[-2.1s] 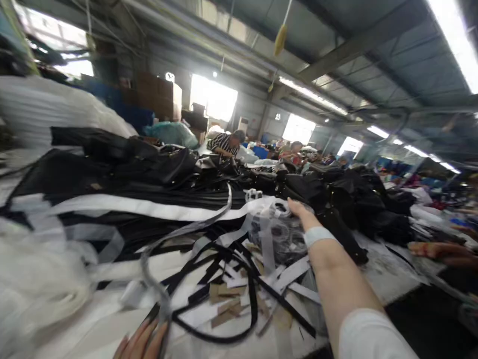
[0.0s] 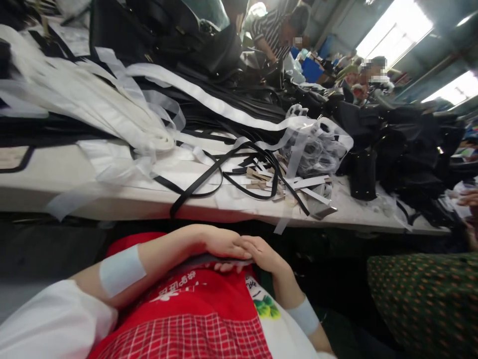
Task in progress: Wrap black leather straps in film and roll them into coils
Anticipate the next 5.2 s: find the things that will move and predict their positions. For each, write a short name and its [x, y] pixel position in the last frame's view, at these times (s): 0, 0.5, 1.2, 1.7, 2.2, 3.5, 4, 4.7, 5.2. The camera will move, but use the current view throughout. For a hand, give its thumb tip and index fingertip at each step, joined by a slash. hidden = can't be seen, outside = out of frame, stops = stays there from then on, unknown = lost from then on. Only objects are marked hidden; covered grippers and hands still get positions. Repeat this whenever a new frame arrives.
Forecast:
film-wrapped black strap: [224, 261] [215, 258] [240, 235] [246, 215] [291, 218] [258, 211] [263, 224] [251, 203] [237, 213]
left hand: [253, 259]/[239, 278] [236, 252]/[219, 278] [218, 231]/[204, 241] [232, 163]/[239, 158] [263, 233]/[259, 241] [262, 193]/[269, 204] [262, 211]/[261, 238] [255, 210]/[246, 207] [239, 188]/[245, 213]
right hand: [243, 246]/[233, 250] [239, 259]/[237, 246] [262, 239]/[261, 248] [239, 248]/[225, 257] [291, 216]/[281, 228] [244, 248]/[233, 249] [271, 234]/[266, 222] [273, 246]/[259, 252] [266, 223]/[259, 227]

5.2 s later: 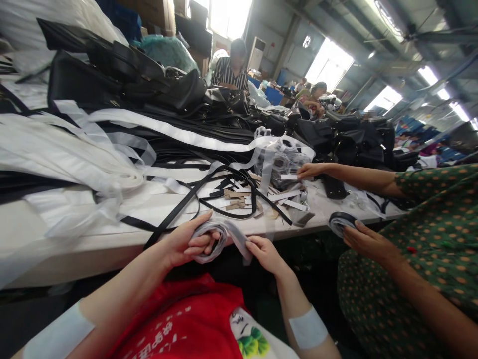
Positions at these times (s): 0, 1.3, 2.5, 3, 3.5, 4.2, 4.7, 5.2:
film-wrapped black strap: [214, 240] [235, 238] [226, 276] [227, 275] [218, 283] [214, 287] stops
left hand: [212, 213]/[219, 238] [230, 231]/[226, 254] [230, 263]/[223, 275] [231, 261]/[226, 274] [226, 260]/[222, 273] [225, 259]/[220, 272] stops
right hand: [246, 243]/[241, 248] [250, 234]/[245, 224] [270, 215]/[266, 220] [274, 191]/[275, 188] [266, 184]/[263, 181] [237, 210]/[237, 211] [239, 208]/[238, 211] [267, 187]/[263, 183]

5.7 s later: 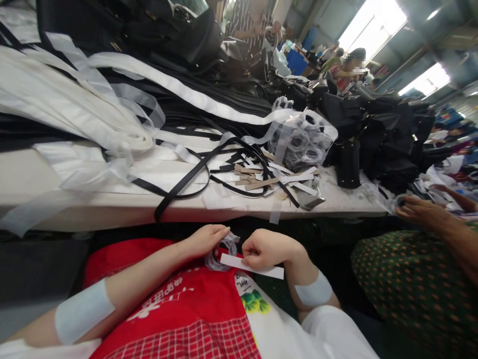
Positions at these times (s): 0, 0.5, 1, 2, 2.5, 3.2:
white paper strip: [252, 266] [236, 255] [235, 238] [231, 235] [232, 235] [232, 240]
left hand: [233, 230]/[233, 241] [229, 230]/[226, 242] [236, 236]/[229, 248] [231, 232]/[229, 241] [234, 235]/[227, 245] [237, 239]/[229, 235]
right hand: [249, 261]/[253, 266] [234, 257]/[240, 255] [233, 237]/[239, 239] [232, 232]/[229, 235] [238, 229]/[234, 233] [231, 241]/[233, 239]

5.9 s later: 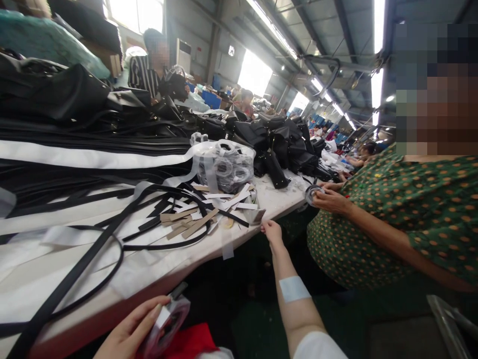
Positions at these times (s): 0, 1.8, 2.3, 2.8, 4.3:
film-wrapped black strap: [168, 324] hidden [240, 148] [226, 152] hidden
black leather strap: [112, 227] [112, 227] [112, 227] [112, 227] [81, 266]

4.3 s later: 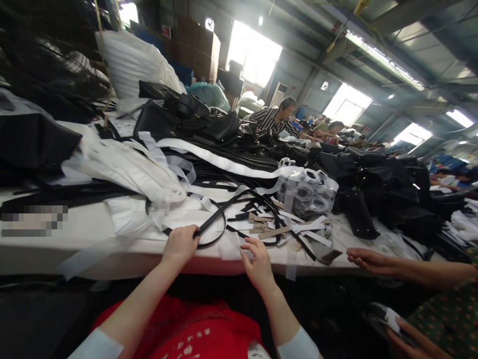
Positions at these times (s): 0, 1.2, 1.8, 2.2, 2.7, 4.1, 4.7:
black leather strap: [209, 222] [246, 261] [228, 273] [245, 286] [254, 178] [242, 187] [242, 187]
translucent film sleeve: [232, 246] [232, 246] [232, 246] [232, 246] [232, 246] [249, 262] [249, 261]
left hand: [198, 236]/[199, 232] [210, 272]/[210, 270] [146, 223]/[150, 219] [173, 241]/[176, 237] [206, 185]/[204, 172] [241, 272]/[238, 277] [221, 266]/[227, 265]
right hand: [244, 252]/[241, 249] [298, 221]/[299, 226] [296, 233]/[293, 239] [304, 247]/[297, 249] [310, 165]/[310, 168] [254, 261]/[244, 260] [301, 253]/[290, 254]

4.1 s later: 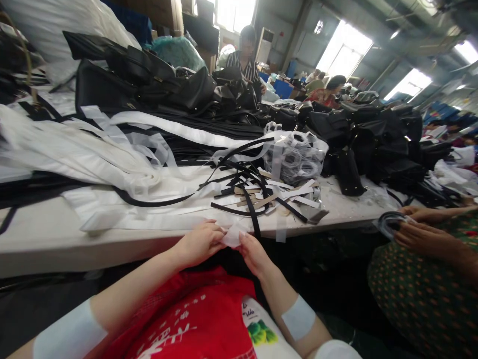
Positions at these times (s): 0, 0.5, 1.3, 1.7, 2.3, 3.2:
translucent film sleeve: [232, 235] [230, 236] [222, 236] [220, 240] [217, 246] [200, 238]
left hand: [226, 245]/[224, 250] [206, 242]/[213, 240] [162, 229]/[166, 206] unknown
right hand: [238, 234]/[230, 234] [283, 220]/[273, 223] [343, 239]/[334, 252] unknown

